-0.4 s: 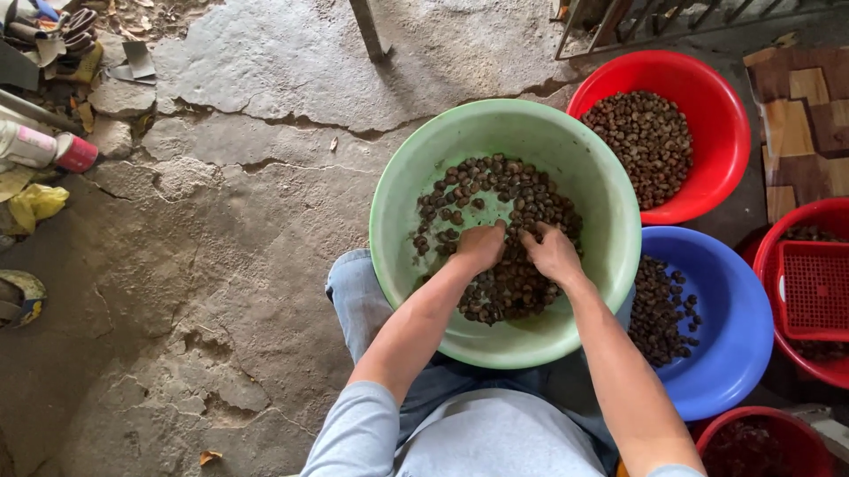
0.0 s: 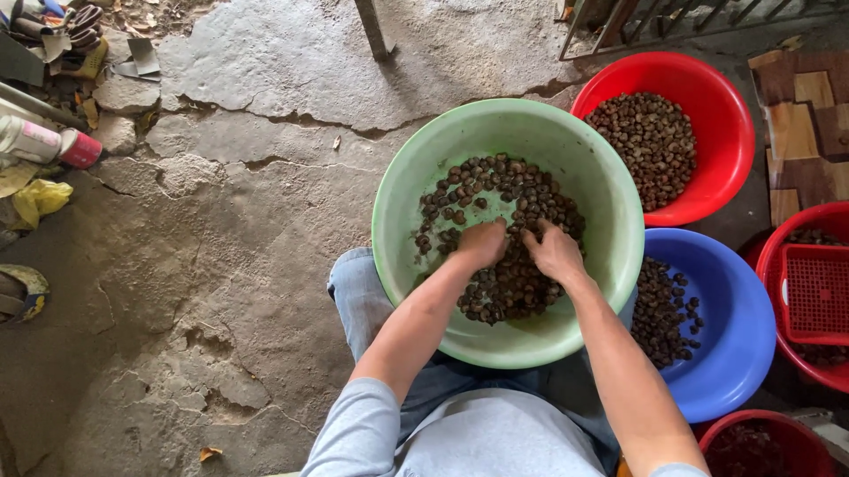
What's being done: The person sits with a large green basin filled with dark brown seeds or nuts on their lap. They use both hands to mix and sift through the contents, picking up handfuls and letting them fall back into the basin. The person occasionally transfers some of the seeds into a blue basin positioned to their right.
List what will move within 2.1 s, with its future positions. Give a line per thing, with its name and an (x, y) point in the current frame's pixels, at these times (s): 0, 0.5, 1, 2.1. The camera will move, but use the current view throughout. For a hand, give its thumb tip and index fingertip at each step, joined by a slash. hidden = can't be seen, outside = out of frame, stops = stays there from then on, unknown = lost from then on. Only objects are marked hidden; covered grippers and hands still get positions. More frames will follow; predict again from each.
left hand: (501, 239)/(496, 228) (478, 182)/(485, 187) (472, 199)/(472, 209) (483, 185)/(477, 168)
right hand: (532, 231)/(545, 224) (511, 248)/(512, 230) (510, 251)/(516, 241) (552, 208)/(532, 220)

